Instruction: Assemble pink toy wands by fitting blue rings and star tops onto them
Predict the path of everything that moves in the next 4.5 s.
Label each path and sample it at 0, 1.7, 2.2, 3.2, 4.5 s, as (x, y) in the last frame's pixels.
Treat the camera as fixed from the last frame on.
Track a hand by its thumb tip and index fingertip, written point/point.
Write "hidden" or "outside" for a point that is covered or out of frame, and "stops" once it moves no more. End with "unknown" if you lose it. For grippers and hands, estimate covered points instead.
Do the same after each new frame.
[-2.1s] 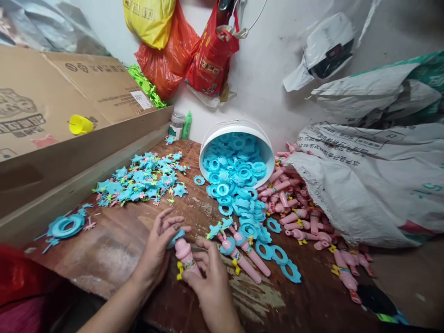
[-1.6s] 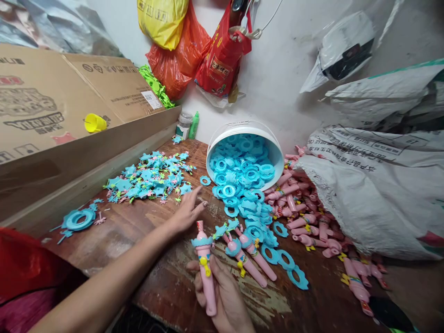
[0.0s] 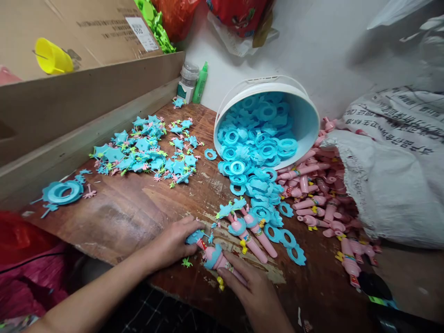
pink wand handle with yellow trigger: hidden hidden (354, 266) (261, 329) (242, 275)
blue plastic ring: hidden hidden (255, 218) (243, 275) (234, 262)
left hand: (192, 245)/(206, 233) (245, 188)/(247, 175) (235, 206)/(243, 201) (219, 217)/(216, 196) (196, 227)/(209, 218)

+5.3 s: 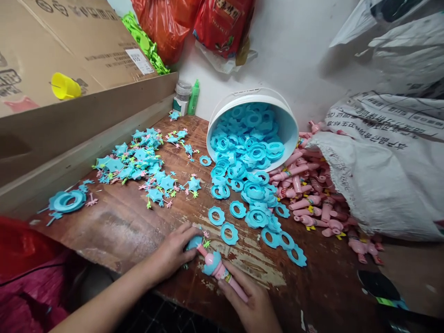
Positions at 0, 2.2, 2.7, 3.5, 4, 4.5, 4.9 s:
pink wand handle with yellow trigger: (225, 276) (245, 253) stops
blue plastic ring: (213, 264) hidden (232, 237) stops
blue star top: (195, 243) (220, 218) stops
pink wand handle with yellow trigger: hidden (225, 267) (222, 261) (218, 251) (228, 275) (222, 276) (220, 268)
blue plastic ring: (216, 216) (206, 230) (203, 284) (211, 227) (216, 262) (209, 262) (207, 257)
blue star top: (194, 185) (194, 185) (194, 185) (195, 189) (195, 246) (193, 238) (193, 235)
left hand: (194, 249)/(206, 238) (217, 213)/(218, 211) (215, 287)/(221, 282) (194, 199)/(208, 194) (192, 251)/(204, 227) (190, 246)/(202, 229) (191, 246)/(203, 225)
right hand: (220, 278)/(217, 260) (222, 277)/(219, 247) unknown

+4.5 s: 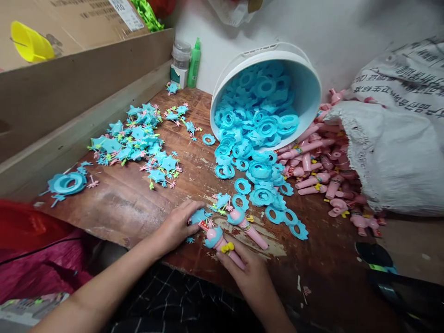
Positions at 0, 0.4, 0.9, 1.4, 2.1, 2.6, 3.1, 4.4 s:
pink wand handle with yellow trigger: (228, 250) (225, 243) (241, 231) (233, 240) stops
blue plastic ring: (214, 238) (213, 232) (226, 220) hidden hidden (236, 220) stops
blue star top: (199, 217) (198, 214) (216, 200) (214, 206) stops
pink wand handle with yellow trigger: hidden hidden hidden (323, 194) (236, 229) (197, 246) (229, 242) (227, 246)
blue plastic ring: (240, 202) (240, 202) (240, 202) (246, 185) (226, 199) (184, 221) (218, 227) (215, 237)
blue star top: hidden hidden hidden hidden hidden (165, 157) (191, 188) (197, 221)
left hand: (196, 224)/(207, 208) (197, 224)/(208, 204) (212, 204)/(212, 188) (250, 208)/(257, 200) (228, 180)/(237, 180) (173, 160)/(179, 154) (189, 212)/(200, 205) (195, 226)/(208, 201)
right hand: (219, 252)/(214, 236) (221, 246)/(217, 239) (246, 228)/(245, 208) (310, 187)/(312, 188) (236, 235)/(233, 217) (196, 225)/(187, 246) (226, 239)/(224, 246) (220, 248)/(218, 234)

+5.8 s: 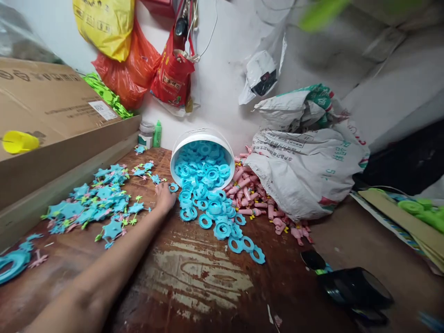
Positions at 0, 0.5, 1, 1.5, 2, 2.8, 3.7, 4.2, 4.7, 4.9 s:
pink wand handle with yellow trigger: hidden hidden (265, 224) (184, 278) (194, 285) (200, 292) (197, 267) (214, 254) stops
blue plastic ring: (173, 188) (174, 198) (174, 258) (180, 259) (186, 259) (189, 280) (186, 266) (200, 251) stops
blue star top: (136, 208) (136, 208) (136, 208) (136, 208) (143, 206) (171, 264) (171, 258) (184, 246) stops
pink wand handle with yellow trigger: hidden hidden hidden hidden hidden hidden hidden (253, 198) (263, 216) (238, 231)
blue plastic ring: hidden hidden hidden hidden hidden hidden hidden (188, 200) (180, 207) (177, 212)
left hand: (177, 189)/(173, 183) (173, 202)/(175, 194) (179, 260)/(182, 254) (179, 249)/(180, 233) (141, 210)/(152, 202) (169, 272)/(180, 254) (171, 269)/(179, 242) (193, 213)/(197, 204) (184, 215)/(183, 208) (181, 222)/(184, 198)

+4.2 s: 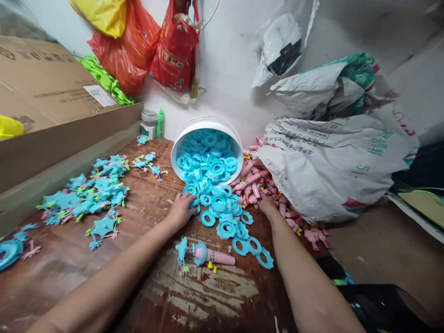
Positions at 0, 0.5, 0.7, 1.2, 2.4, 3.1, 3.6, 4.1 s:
pink wand handle with yellow trigger: (262, 195) (273, 217) (244, 233) (191, 258) (178, 286) (191, 292) (180, 274) (203, 268)
blue plastic ring: (190, 195) (180, 203) (176, 208) (174, 232) (163, 275) (176, 282) (168, 270) (188, 257)
blue star top: (104, 227) (104, 227) (104, 227) (104, 227) (147, 257) (158, 266) (158, 261) (170, 245)
left hand: (194, 210)/(199, 200) (185, 212)/(184, 204) (181, 219)/(185, 194) (159, 237)/(156, 204) (143, 264)/(154, 244) (157, 275)/(173, 255) (159, 273)/(174, 252) (174, 218)/(176, 199)
right hand: (253, 196)/(257, 192) (272, 220)/(274, 217) (242, 239)/(242, 235) (187, 262)/(188, 245) (172, 293)/(173, 272) (182, 297)/(182, 280) (181, 280)/(181, 275) (238, 204)/(235, 201)

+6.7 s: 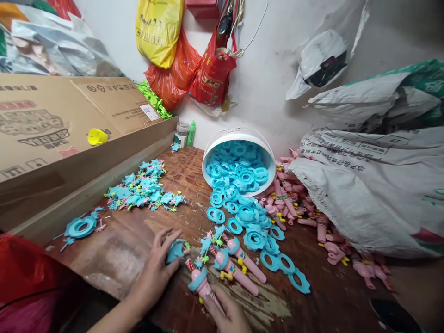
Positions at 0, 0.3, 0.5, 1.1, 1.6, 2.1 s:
pink wand handle with yellow trigger: (207, 294) (229, 303) (223, 307) (219, 295) (222, 294) (217, 289)
blue plastic ring: (198, 280) (217, 288) (211, 293) (208, 285) (211, 286) (207, 282)
blue star top: (176, 251) (188, 266) (189, 269) (190, 267) (191, 266) (191, 263)
left hand: (174, 254)/(181, 234) (188, 272)/(198, 250) (190, 272)/(202, 258) (189, 273)/(203, 258) (190, 274)/(203, 254) (190, 271)/(204, 253)
right hand: (204, 293)/(197, 288) (222, 305)/(218, 295) (218, 310)/(215, 297) (213, 295)/(210, 285) (218, 300)/(216, 284) (215, 294)/(212, 282)

